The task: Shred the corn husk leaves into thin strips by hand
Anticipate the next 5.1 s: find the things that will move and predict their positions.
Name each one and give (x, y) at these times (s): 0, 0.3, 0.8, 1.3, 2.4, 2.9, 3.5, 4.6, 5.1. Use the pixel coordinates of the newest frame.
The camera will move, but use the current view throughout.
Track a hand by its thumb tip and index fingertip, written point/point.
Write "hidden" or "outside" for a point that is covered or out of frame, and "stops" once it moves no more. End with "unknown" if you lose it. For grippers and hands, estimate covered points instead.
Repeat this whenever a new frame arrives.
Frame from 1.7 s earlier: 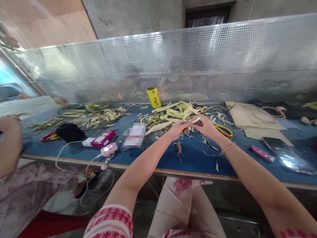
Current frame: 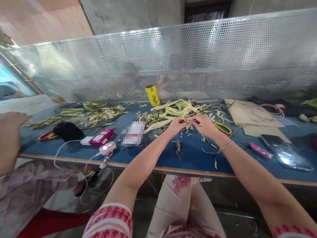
left hand: (191, 124)/(188, 124) (192, 125)/(189, 124) (190, 122)/(188, 123) (191, 122)/(188, 123) (191, 122)/(187, 125) (189, 126)/(188, 125) (188, 123)/(189, 124) (192, 119)/(188, 120) (189, 118)/(187, 120)

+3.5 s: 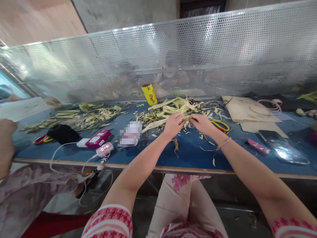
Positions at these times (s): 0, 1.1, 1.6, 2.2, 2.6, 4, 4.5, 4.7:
right hand: (190, 120)/(190, 123) (189, 119)/(184, 119) (189, 119)/(185, 120) (190, 119)/(188, 121) (188, 120)/(188, 124) (191, 126)/(190, 127) stops

